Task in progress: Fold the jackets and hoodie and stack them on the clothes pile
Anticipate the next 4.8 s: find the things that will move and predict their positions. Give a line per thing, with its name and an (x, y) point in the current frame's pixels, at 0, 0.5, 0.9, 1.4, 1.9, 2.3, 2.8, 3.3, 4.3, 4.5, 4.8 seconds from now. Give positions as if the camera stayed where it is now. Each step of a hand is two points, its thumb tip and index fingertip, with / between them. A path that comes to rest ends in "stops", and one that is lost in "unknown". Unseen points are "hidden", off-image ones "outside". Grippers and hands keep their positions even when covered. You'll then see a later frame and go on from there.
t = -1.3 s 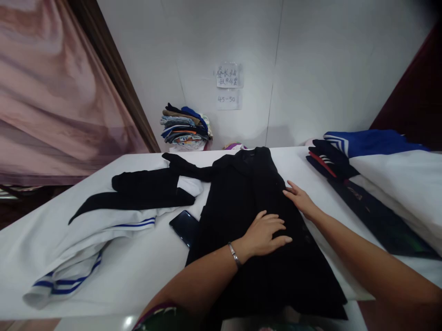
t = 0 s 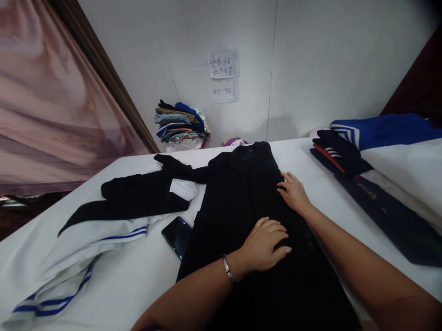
left hand: (292, 252)/(293, 240) (291, 251)/(292, 239) (292, 252)/(293, 240) (292, 251)/(292, 240) (290, 248)/(292, 239) (291, 249)/(291, 239) (285, 236)/(286, 234) (285, 192)/(284, 186) (287, 177)/(275, 170) (286, 165)/(277, 162) (285, 185)/(274, 175)
right hand: (279, 188)/(275, 186) (278, 188)/(275, 190) (282, 185)/(281, 189) (276, 189)/(274, 188) (274, 187)/(276, 190) (336, 191)/(334, 196) (419, 290)/(406, 279) (309, 269)/(303, 232) (315, 292)/(303, 283) (321, 249)/(305, 245) (294, 189)/(291, 187)

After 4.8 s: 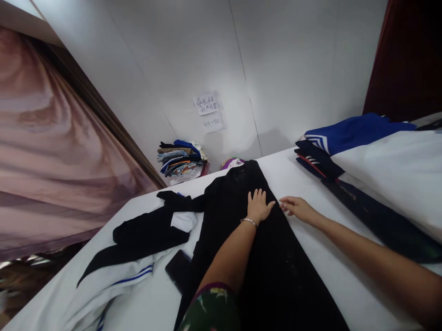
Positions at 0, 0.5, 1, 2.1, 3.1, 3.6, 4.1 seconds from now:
black jacket: (254, 241) (251, 234) (247, 227) (250, 233) (251, 236) (251, 233) (228, 245)
left hand: (274, 200)/(265, 191) (275, 201)/(266, 192) (275, 201)/(267, 192) (277, 202)/(268, 191) (190, 198)/(188, 199) (177, 199)/(174, 202) (201, 181)/(201, 183)

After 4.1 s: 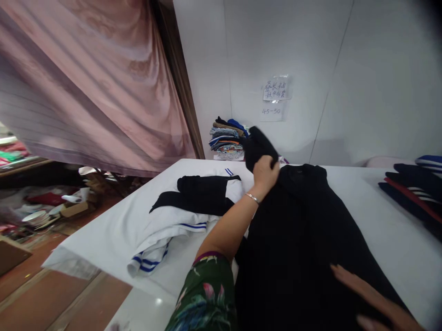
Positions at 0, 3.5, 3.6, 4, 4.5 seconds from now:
black jacket: (300, 241) (334, 263) (330, 260) (330, 258) hidden
left hand: (279, 165)/(275, 167) (296, 199)/(304, 205) (306, 201)/(304, 200) (305, 195)/(304, 195) unknown

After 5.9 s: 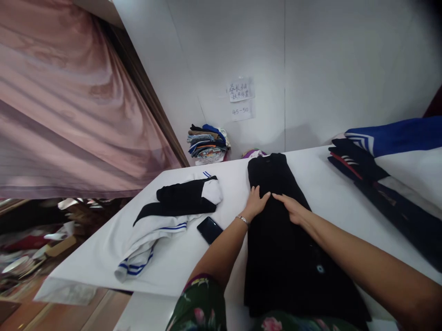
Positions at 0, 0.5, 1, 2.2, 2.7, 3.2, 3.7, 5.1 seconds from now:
black jacket: (283, 228) (285, 222) (285, 222) (285, 222) (285, 222) (288, 227) (287, 232) (257, 226)
left hand: (269, 192)/(258, 186) (279, 201)/(273, 185) (288, 203)/(286, 190) (296, 212)/(290, 198) (297, 211)/(293, 194) (267, 218)/(262, 207) (272, 248)/(270, 239) (209, 231)/(217, 215)
right hand: (271, 196)/(271, 195) (297, 255)/(284, 249) (275, 189)/(267, 179) (264, 178)/(266, 173) (275, 193)/(275, 186) (333, 242)/(325, 224) (322, 269)/(311, 243) unknown

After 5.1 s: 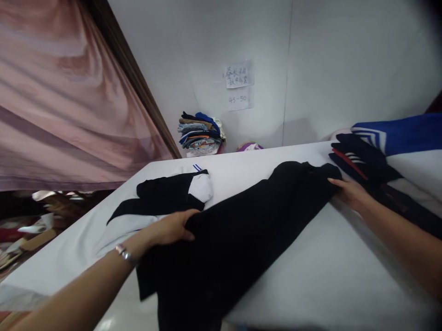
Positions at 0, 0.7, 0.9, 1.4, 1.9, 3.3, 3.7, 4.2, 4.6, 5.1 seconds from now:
black jacket: (249, 230) (263, 235) (269, 233) (269, 233) (269, 233) (269, 233) (269, 233) (268, 232) (270, 232) (271, 229)
left hand: (191, 239)/(203, 218) (228, 205)/(232, 189) (251, 225)/(249, 209) (253, 229)/(251, 212) (252, 226)/(249, 211) (231, 228)/(224, 215) (227, 228)/(222, 215) (203, 239)/(215, 219) (201, 222)/(210, 215) (203, 220)/(211, 215)

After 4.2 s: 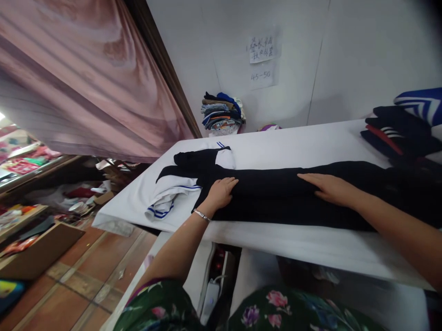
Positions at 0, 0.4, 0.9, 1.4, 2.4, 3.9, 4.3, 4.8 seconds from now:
black jacket: (283, 196) (285, 196) (286, 194) (286, 196) (288, 195) (290, 199) (282, 197) (273, 195)
left hand: (229, 194)/(238, 180) (227, 180)/(234, 177) (228, 180)/(234, 178) (233, 185)/(237, 175) (239, 197)/(238, 188) (232, 222)/(233, 211) (204, 186)/(201, 188) (213, 185)/(209, 184)
right hand: (317, 190)/(298, 175) (324, 180)/(309, 174) (320, 182)/(307, 178) (325, 187)/(306, 175) (341, 213)/(330, 191) (353, 234)/(341, 208) (309, 197)/(303, 172) (283, 204)/(283, 186)

